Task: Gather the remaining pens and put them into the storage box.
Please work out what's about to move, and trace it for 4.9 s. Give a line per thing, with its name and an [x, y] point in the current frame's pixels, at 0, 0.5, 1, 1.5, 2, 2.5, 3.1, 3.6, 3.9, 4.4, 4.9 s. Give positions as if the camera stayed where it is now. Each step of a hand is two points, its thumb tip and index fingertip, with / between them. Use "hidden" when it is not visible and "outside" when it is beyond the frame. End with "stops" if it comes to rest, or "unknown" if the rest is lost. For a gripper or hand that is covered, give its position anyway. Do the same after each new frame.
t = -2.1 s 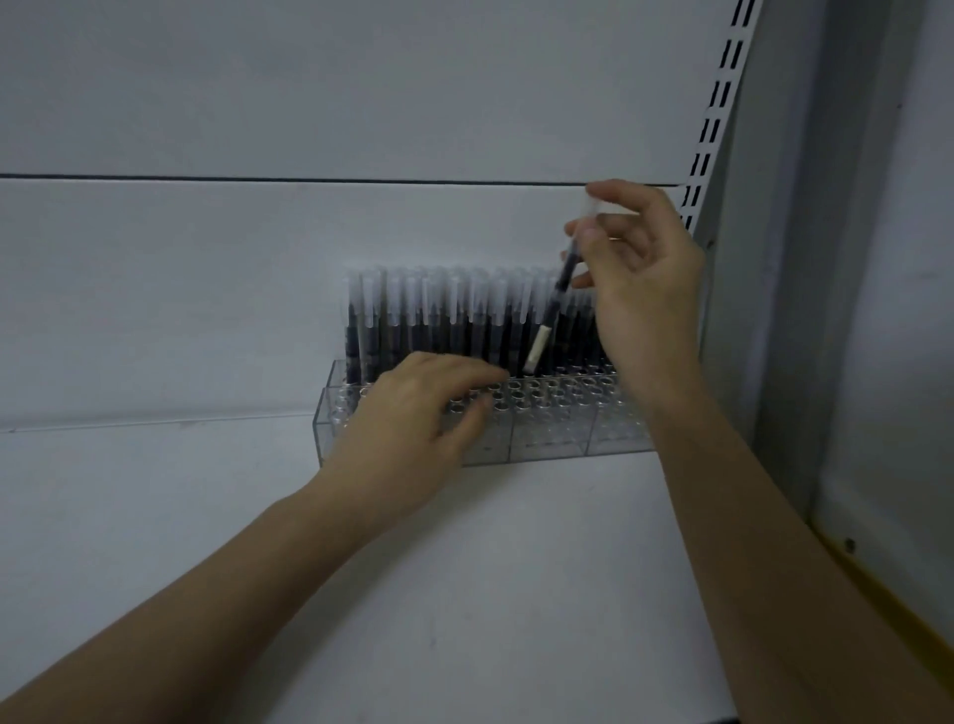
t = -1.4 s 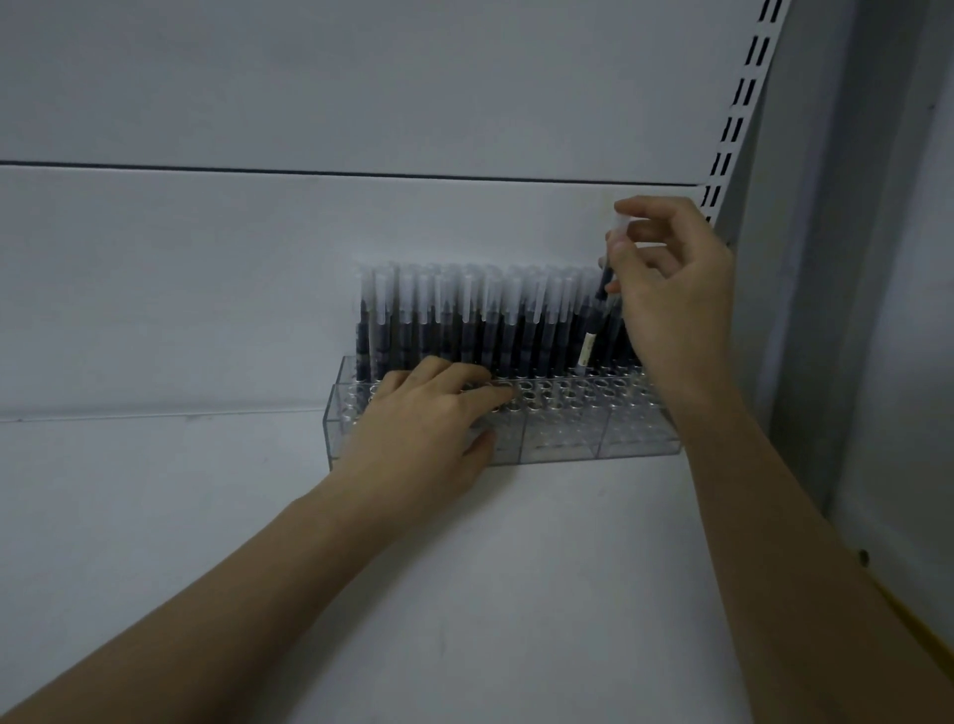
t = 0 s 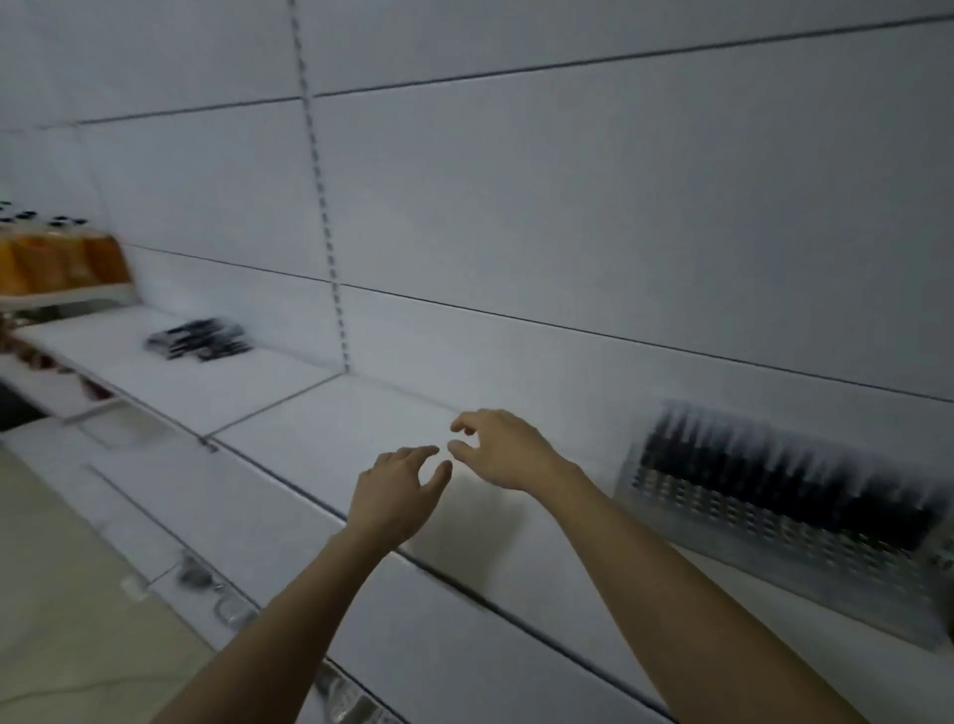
bunch of black pens: hidden hidden hidden [199, 343] [227, 348] [217, 343] [188, 351] [165, 329] [181, 340] [203, 357] [279, 450]
left hand: [448, 459]/[437, 444] [94, 427]/[98, 413] [99, 370]/[102, 354] [185, 351]/[181, 337] [221, 357]/[216, 351] [204, 355]/[211, 347] [180, 348]/[194, 344] [173, 342]/[172, 328] [177, 355]/[186, 341] [188, 370]/[192, 368] [245, 477]/[259, 474]
right hand: [449, 439]/[453, 425] [144, 404]/[175, 388] [167, 371]/[199, 362] [224, 358]/[239, 359] [235, 359]/[246, 356] [211, 324]/[234, 324] [187, 344]/[195, 329] [137, 318]/[159, 286] [151, 339]/[175, 332] [168, 342]/[219, 340] [265, 509]/[336, 501]

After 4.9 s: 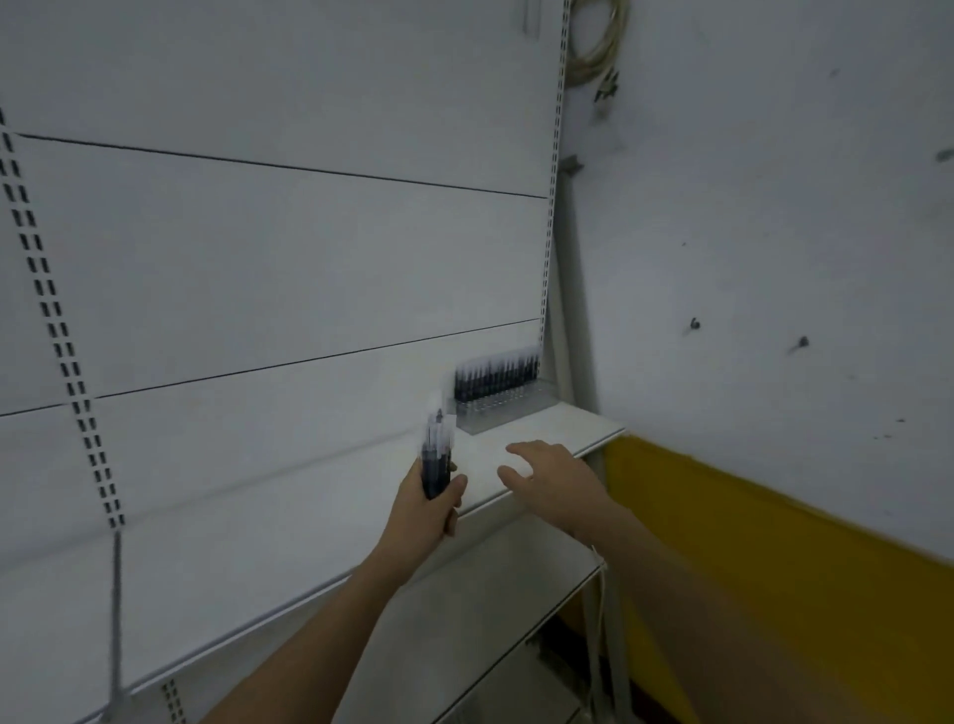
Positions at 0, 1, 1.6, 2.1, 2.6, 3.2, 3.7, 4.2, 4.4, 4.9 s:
bunch of black pens: [437, 463] [523, 392] [537, 394] [536, 401] stops
black pen with clear cap: hidden hidden hidden hidden hidden [543, 395] [549, 355] [544, 354] [543, 354] [544, 362]
left hand: [458, 477]/[454, 475] [536, 397]/[532, 397] [551, 392]/[547, 394] [547, 398]/[543, 395] [547, 398]/[540, 400] [545, 399]/[544, 395] [543, 398]/[538, 398] stops
right hand: [500, 465]/[506, 442] [543, 339]/[542, 333] [549, 332]/[548, 331] [539, 349]/[537, 347] [538, 351]/[533, 348] [540, 381]/[535, 372] [551, 341]/[550, 329] [543, 339]/[540, 329] [541, 339]/[537, 329] [543, 356]/[540, 347]

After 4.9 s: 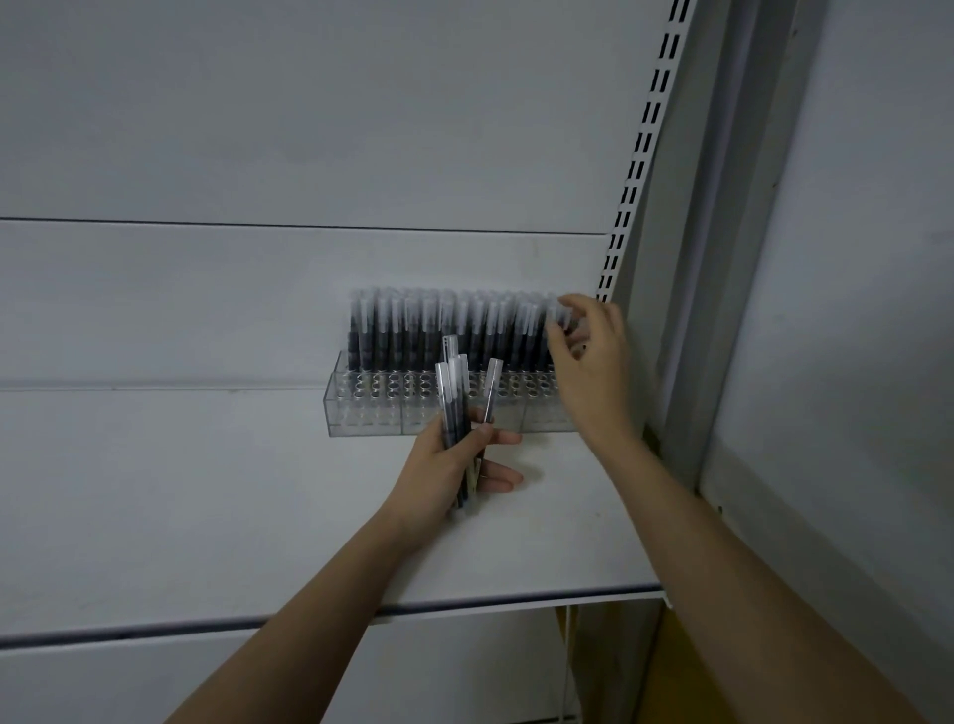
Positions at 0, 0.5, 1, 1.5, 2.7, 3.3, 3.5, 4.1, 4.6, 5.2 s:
black pen with clear cap: [486, 418] [498, 429] [541, 384] [574, 320] hidden hidden hidden hidden hidden hidden
black pen with clear cap: hidden hidden hidden hidden [498, 426] [553, 368] [585, 327] [575, 339] hidden hidden
black pen with clear cap: hidden hidden hidden hidden [486, 402] [485, 408] [484, 408] [486, 409] [493, 414] [508, 417]
left hand: [488, 425]/[487, 423] [501, 441]/[508, 419] [489, 436]/[493, 434] [486, 430]/[488, 417] [491, 430]/[497, 409] [492, 431]/[490, 415] [492, 431]/[487, 414] [488, 432]/[487, 419] [497, 439]/[501, 419] [492, 433]/[497, 428]
right hand: [551, 325]/[554, 302] [488, 411]/[501, 385] [545, 359]/[581, 321] [573, 294]/[586, 254] [498, 408]/[491, 402] [562, 339]/[569, 325] [590, 301]/[595, 285] [571, 344]/[590, 312] [491, 394]/[495, 386] [511, 391]/[515, 378]

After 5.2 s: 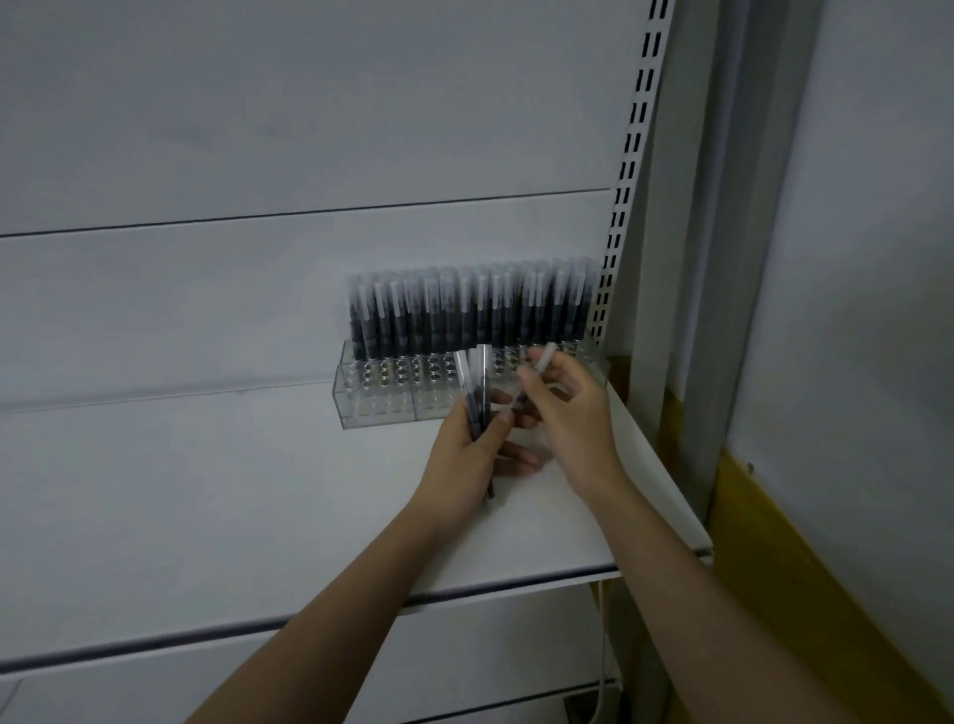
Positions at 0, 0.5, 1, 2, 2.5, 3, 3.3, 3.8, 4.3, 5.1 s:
bunch of black pens: [479, 415] [300, 391] [260, 406] [299, 432] [290, 425] [285, 421] [284, 418] [287, 422] [305, 426] hidden
black pen with clear cap: [522, 393] [438, 358] [342, 307] hidden hidden hidden hidden hidden hidden hidden
black pen with clear cap: hidden hidden hidden [326, 410] [353, 402] [369, 313] [359, 332] hidden hidden hidden
black pen with clear cap: hidden hidden hidden hidden hidden hidden hidden hidden [325, 413] [380, 309]
left hand: [506, 411]/[511, 404] [317, 389]/[335, 398] [270, 386]/[293, 379] [323, 426]/[338, 426] [307, 414]/[340, 415] [295, 410]/[312, 415] [292, 402]/[320, 405] [299, 404]/[325, 423] [319, 418]/[343, 425] [285, 403]/[320, 416]
right hand: [523, 365]/[525, 352] [442, 330]/[446, 321] [328, 275]/[344, 270] [344, 388]/[350, 385] [368, 382]/[371, 375] [378, 283]/[383, 275] [358, 315]/[363, 310] [343, 372]/[338, 373] [327, 405]/[329, 408] [390, 274]/[391, 271]

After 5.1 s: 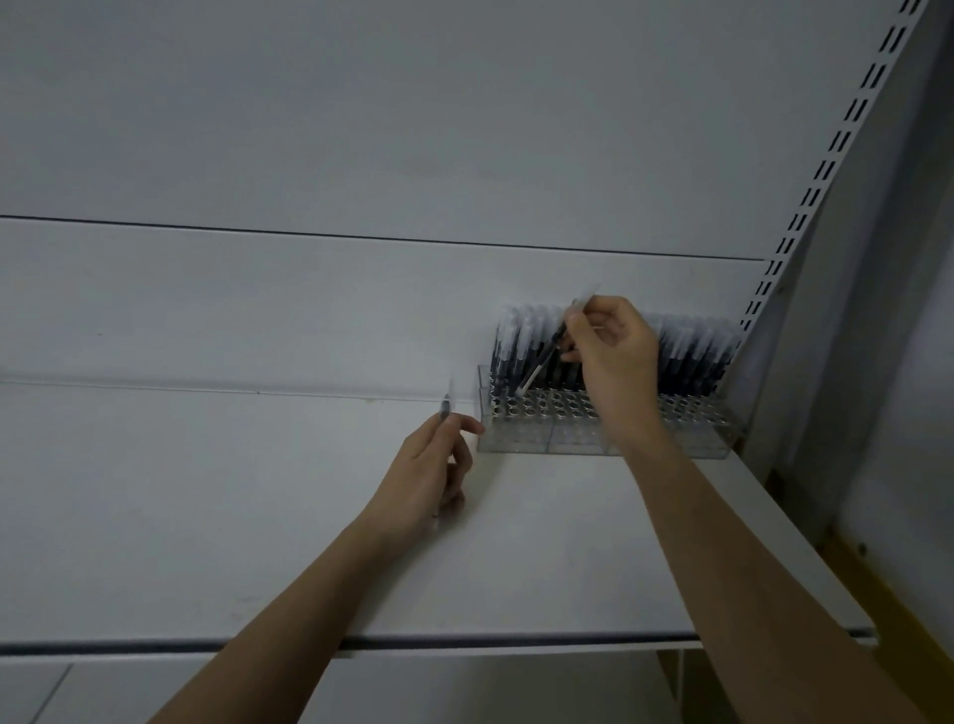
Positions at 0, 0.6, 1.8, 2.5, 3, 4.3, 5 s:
black pen with clear cap: [443, 448] [455, 439] [474, 449] [561, 341] [555, 361] hidden hidden
left hand: [454, 420]/[482, 437] [461, 409]/[490, 409] [479, 429]/[485, 436] [492, 466]/[470, 425] [503, 470]/[472, 433] outside outside
right hand: [572, 313]/[573, 310] [547, 314]/[548, 310] [475, 402]/[481, 387] [570, 306]/[577, 298] [550, 348]/[560, 345] outside outside

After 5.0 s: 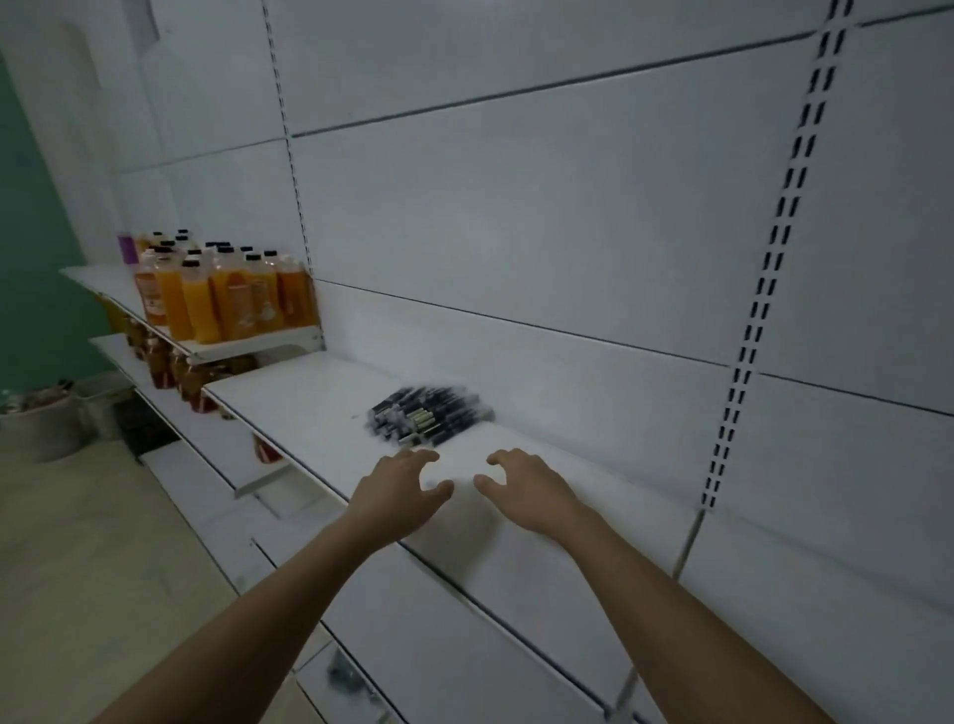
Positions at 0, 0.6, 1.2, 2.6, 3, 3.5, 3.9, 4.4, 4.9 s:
bunch of black pens: hidden [452, 410] [479, 417] [576, 430] outside hidden hidden hidden hidden
left hand: [456, 478]/[438, 451] [451, 429]/[438, 406] [469, 443]/[457, 431] [586, 464]/[581, 443] outside unknown
right hand: [474, 473]/[487, 455] [477, 439]/[487, 433] [498, 427]/[503, 429] [611, 433]/[653, 422] outside unknown

